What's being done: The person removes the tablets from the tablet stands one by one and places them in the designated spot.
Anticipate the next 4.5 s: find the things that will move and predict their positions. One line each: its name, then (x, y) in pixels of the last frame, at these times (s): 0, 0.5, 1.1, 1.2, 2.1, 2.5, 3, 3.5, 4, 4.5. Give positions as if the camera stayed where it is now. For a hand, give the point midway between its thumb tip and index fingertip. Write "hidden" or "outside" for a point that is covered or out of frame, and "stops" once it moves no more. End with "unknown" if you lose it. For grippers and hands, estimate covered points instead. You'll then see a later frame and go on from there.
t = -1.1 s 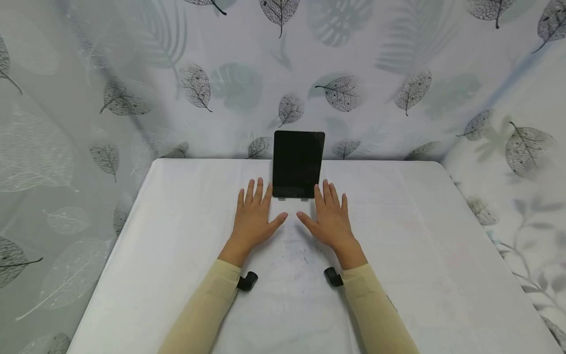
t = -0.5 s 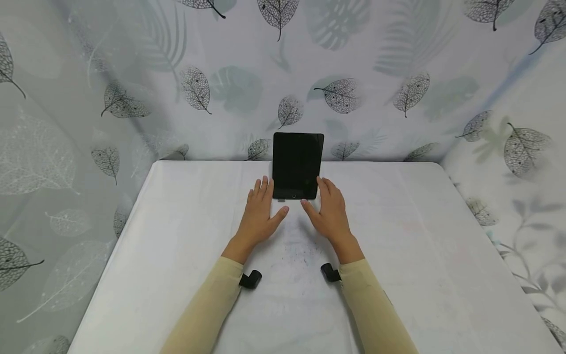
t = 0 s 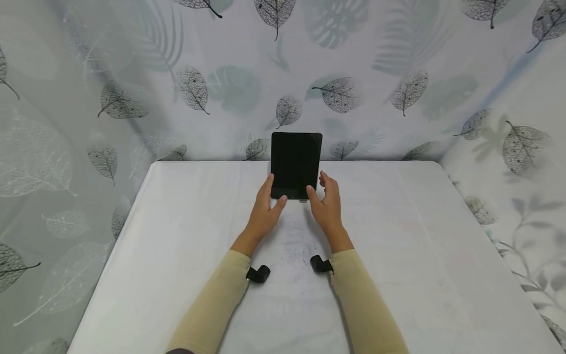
black tablet: (295, 165) (295, 165) (296, 165) (295, 165) (295, 165) (298, 165) (303, 161) (318, 159) (336, 160) (352, 169)
left hand: (281, 185) (280, 185) (279, 186) (278, 185) (275, 187) (278, 187) (284, 184) (297, 182) (314, 181) (332, 189)
right hand: (317, 179) (317, 180) (315, 185) (314, 188) (314, 188) (317, 188) (324, 184) (338, 182) (359, 181) (375, 188)

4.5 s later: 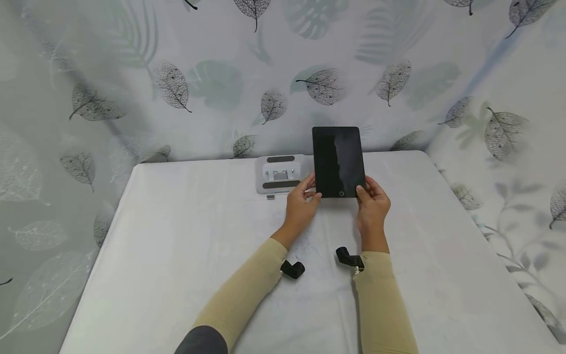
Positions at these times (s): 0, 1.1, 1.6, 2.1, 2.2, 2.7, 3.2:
black tablet: (339, 162) (337, 180) (337, 182) stops
left hand: (320, 183) (326, 196) (327, 198) stops
right hand: (363, 180) (363, 191) (362, 193) (362, 195) stops

